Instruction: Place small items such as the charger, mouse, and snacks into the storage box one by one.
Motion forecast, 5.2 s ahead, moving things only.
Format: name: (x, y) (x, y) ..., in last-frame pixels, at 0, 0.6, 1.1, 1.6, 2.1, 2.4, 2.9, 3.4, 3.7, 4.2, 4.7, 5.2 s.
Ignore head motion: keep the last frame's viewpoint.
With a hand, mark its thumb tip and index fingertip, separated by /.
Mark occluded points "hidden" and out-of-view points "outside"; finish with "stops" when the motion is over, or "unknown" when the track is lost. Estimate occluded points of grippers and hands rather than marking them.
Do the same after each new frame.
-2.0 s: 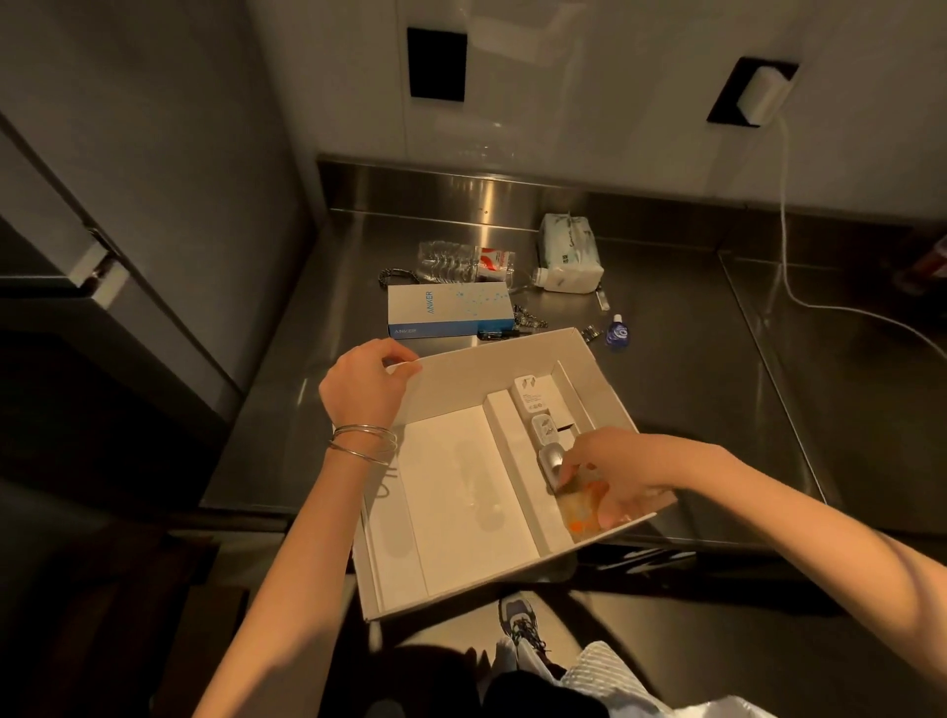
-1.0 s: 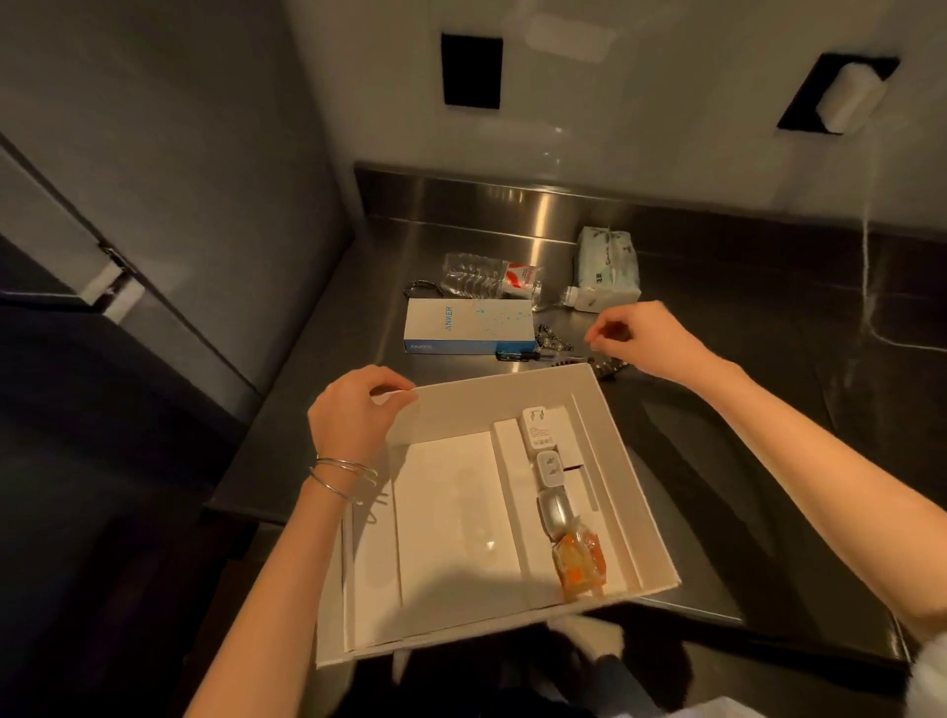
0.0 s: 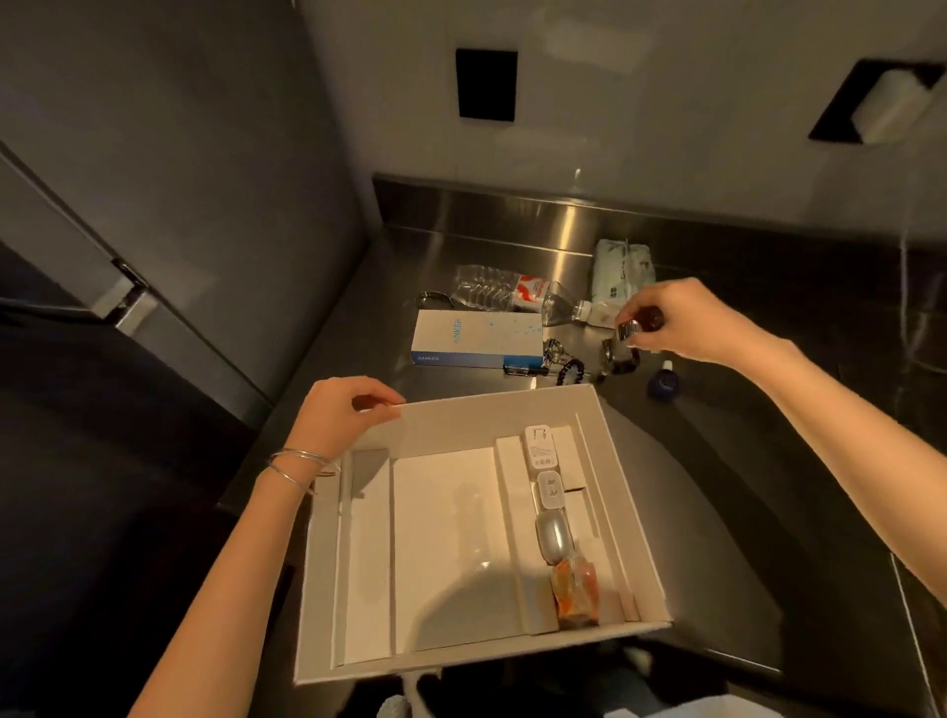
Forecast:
white cardboard storage box: (473, 533) (481, 529) (474, 523) (476, 525) (477, 529) (489, 521) (479, 524) (479, 528) (484, 526) (485, 526) (485, 526) (477, 524)
silver metal wristwatch: (621, 349) (445, 443) (426, 480) (436, 471) (446, 467) stops
silver chain necklace with pearls: (556, 352) (556, 352) (556, 352) (556, 352) (556, 352) (558, 353) (559, 335) (523, 302) (455, 331) (372, 335) (405, 441) (408, 470)
right hand: (628, 341)/(615, 319) (460, 449)/(452, 427) (458, 488)/(453, 474) (497, 514)/(493, 500) (576, 343)/(569, 335) (564, 363)/(571, 360) (566, 318)/(573, 308) (528, 238)/(534, 225) (475, 256)/(481, 244) (393, 243)/(390, 228) (410, 384)/(412, 376) (418, 449)/(407, 439)

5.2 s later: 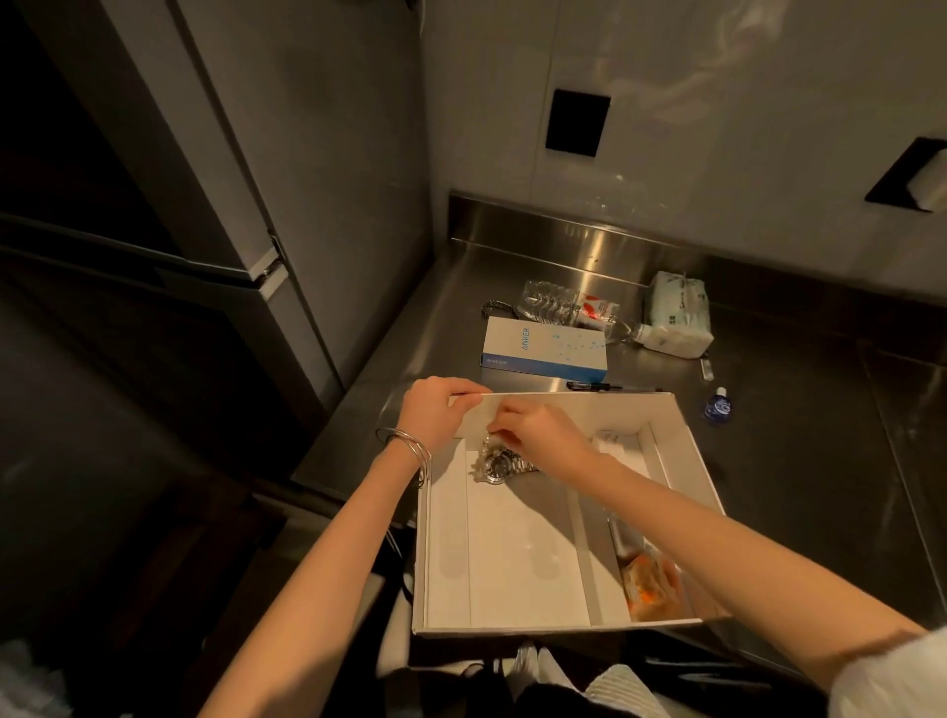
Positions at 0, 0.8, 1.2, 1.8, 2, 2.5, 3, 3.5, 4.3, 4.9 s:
white cardboard storage box: (562, 512) (563, 512) (570, 514) (567, 507) (569, 509) (571, 511) (565, 513) (620, 505) (631, 502) (635, 504)
silver chain necklace with pearls: (490, 459) (551, 457) stops
black gel pen: (607, 386) (607, 386) (606, 388) (568, 460) (510, 552) (475, 555) (508, 545) stops
white pen: (706, 369) (706, 369) (706, 369) (706, 369) (706, 369) (706, 369) (706, 369) (706, 369) (717, 351) (701, 374)
left hand: (478, 390)/(487, 387) (475, 388)/(485, 385) (473, 389)/(483, 388) (477, 386)/(485, 384) (479, 388)/(488, 386) (478, 387)/(485, 386) (480, 386)/(486, 380) (538, 375)/(543, 371) stops
right hand: (502, 439)/(492, 430) (632, 370)/(636, 363) (626, 388)/(627, 380) (578, 482)/(576, 477) (507, 562)/(515, 567) (469, 571)/(483, 585) (570, 476)/(561, 474) (730, 370)/(722, 364) (727, 377)/(705, 372) (718, 373)/(713, 374)

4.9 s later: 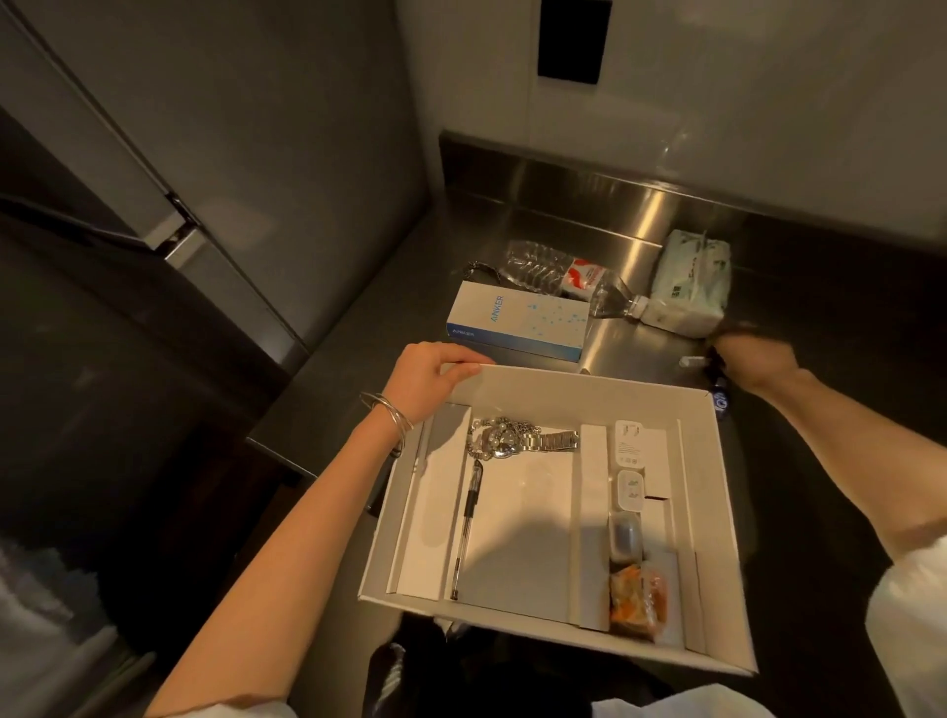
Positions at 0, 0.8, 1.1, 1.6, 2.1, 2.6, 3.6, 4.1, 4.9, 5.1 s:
white cardboard storage box: (562, 511) (557, 506) (558, 511) (559, 508) (552, 504) (549, 543) (561, 556) (560, 555) (557, 548) (555, 546)
white pen: (695, 361) (510, 497) (483, 522) (459, 522) (454, 551) stops
black spiral hair tie: hidden hidden hidden hidden hidden (604, 395) (612, 388) (601, 380) (505, 455) (493, 459)
left hand: (474, 361)/(486, 356) (479, 360)/(492, 358) (479, 360)/(492, 360) (477, 361)/(489, 358) (476, 359)/(489, 356) (475, 389)/(489, 385) (478, 393)/(492, 394) (478, 390)/(492, 388) stops
right hand: (721, 360)/(717, 360) (511, 478)/(530, 469) (484, 505)/(502, 502) (453, 537)/(471, 477) (520, 471)/(523, 440) (638, 361)/(626, 345) (623, 385)/(617, 376) (614, 392)/(616, 372) (514, 437)/(509, 426) (510, 439)/(503, 424)

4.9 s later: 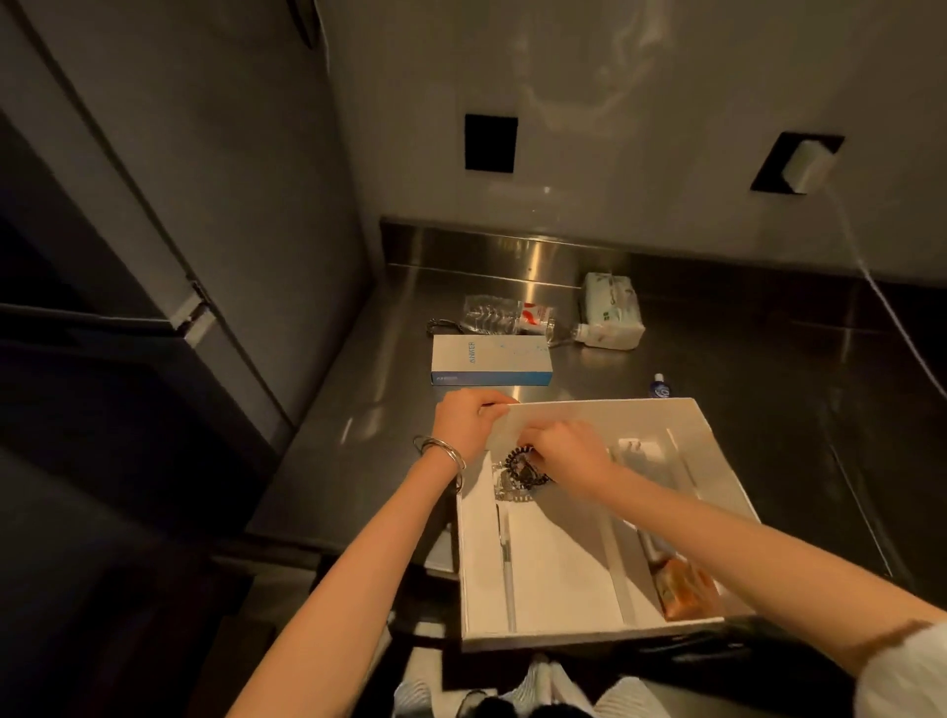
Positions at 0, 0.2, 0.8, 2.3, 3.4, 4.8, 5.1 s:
small white sachet: hidden hidden hidden (555, 518) (509, 573) stops
small blue eye drop bottle: (658, 388) (658, 388) (658, 388) (658, 388) (658, 388) (639, 341) (594, 471)
right hand: (532, 446)/(520, 441) (528, 449)/(515, 441) (583, 374)/(568, 365) (578, 530)/(579, 513) (559, 566)/(547, 538) (627, 351)/(626, 339) (593, 488)/(578, 466)

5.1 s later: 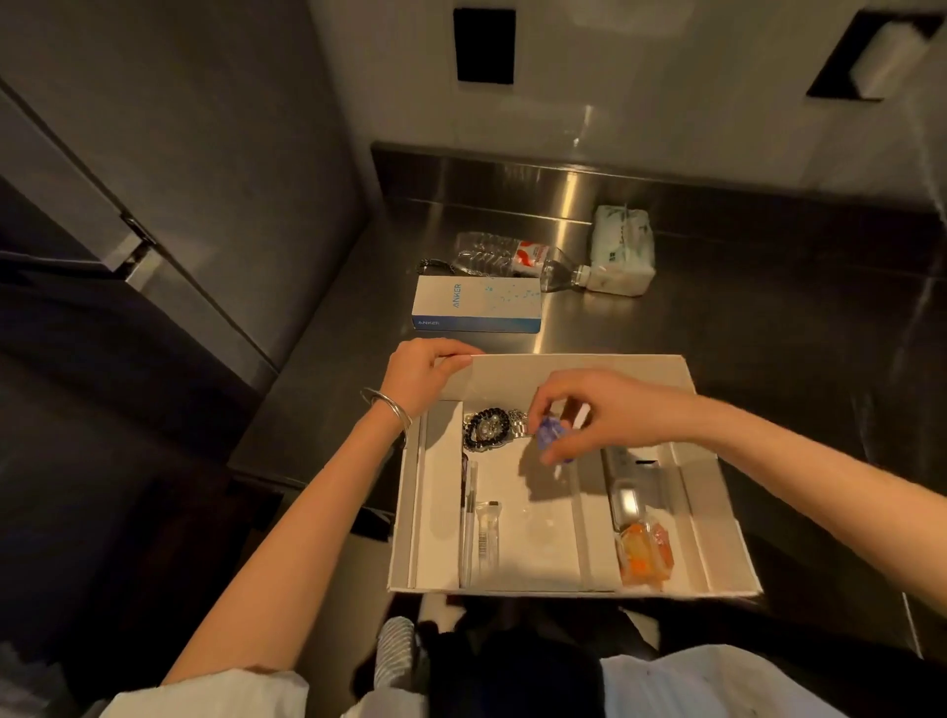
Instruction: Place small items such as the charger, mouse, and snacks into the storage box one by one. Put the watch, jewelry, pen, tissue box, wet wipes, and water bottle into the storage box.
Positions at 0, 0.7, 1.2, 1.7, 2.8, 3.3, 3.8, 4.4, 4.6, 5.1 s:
white cardboard storage box: (565, 474) (568, 477) (541, 467) (517, 423) (510, 425) (504, 426) (502, 424) (501, 430) (504, 426) (506, 424)
small blue eye drop bottle: (553, 434) (494, 526) stops
silver chain bracelet: (436, 268) (436, 268) (436, 268) (440, 262) (446, 233) (439, 399) (424, 403) (433, 395) stops
left hand: (466, 353)/(478, 348) (467, 354)/(477, 350) (441, 350)/(452, 345) (390, 335)/(405, 333) stops
right hand: (538, 455)/(527, 429) (516, 540)/(496, 530) (487, 286)/(476, 280) (457, 251)/(451, 256) (456, 207)/(447, 198) (452, 375)/(457, 373) (456, 387)/(452, 384) (497, 270)/(487, 263) (490, 295)/(489, 269) (490, 319)/(476, 262)

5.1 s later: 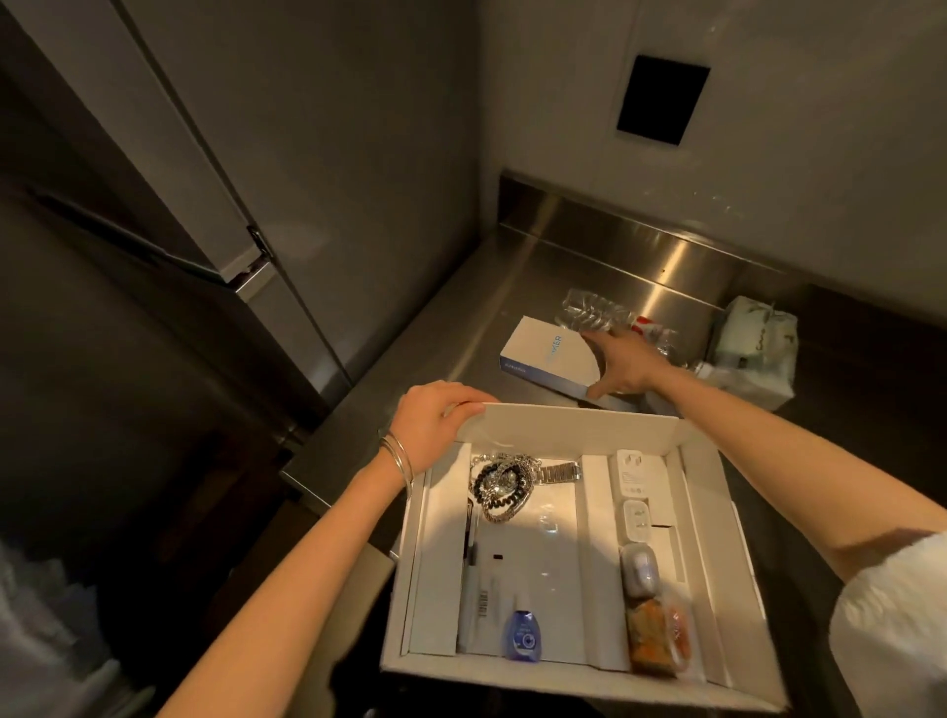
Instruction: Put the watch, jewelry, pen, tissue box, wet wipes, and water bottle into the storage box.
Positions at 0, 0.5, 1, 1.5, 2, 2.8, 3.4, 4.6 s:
white and blue Anker box: (571, 363) (617, 369) (554, 540) (548, 563) (462, 550) stops
pale green tissue pack: (755, 352) (755, 352) (755, 352) (755, 352) (755, 352) (755, 352) (760, 349) (662, 428)
right hand: (583, 397)/(582, 329) (640, 435)/(650, 312) (567, 592)/(574, 489) (545, 548)/(570, 525) (486, 549)/(507, 578) (627, 465)/(612, 438) (697, 372)/(710, 344) (681, 484)/(664, 450)

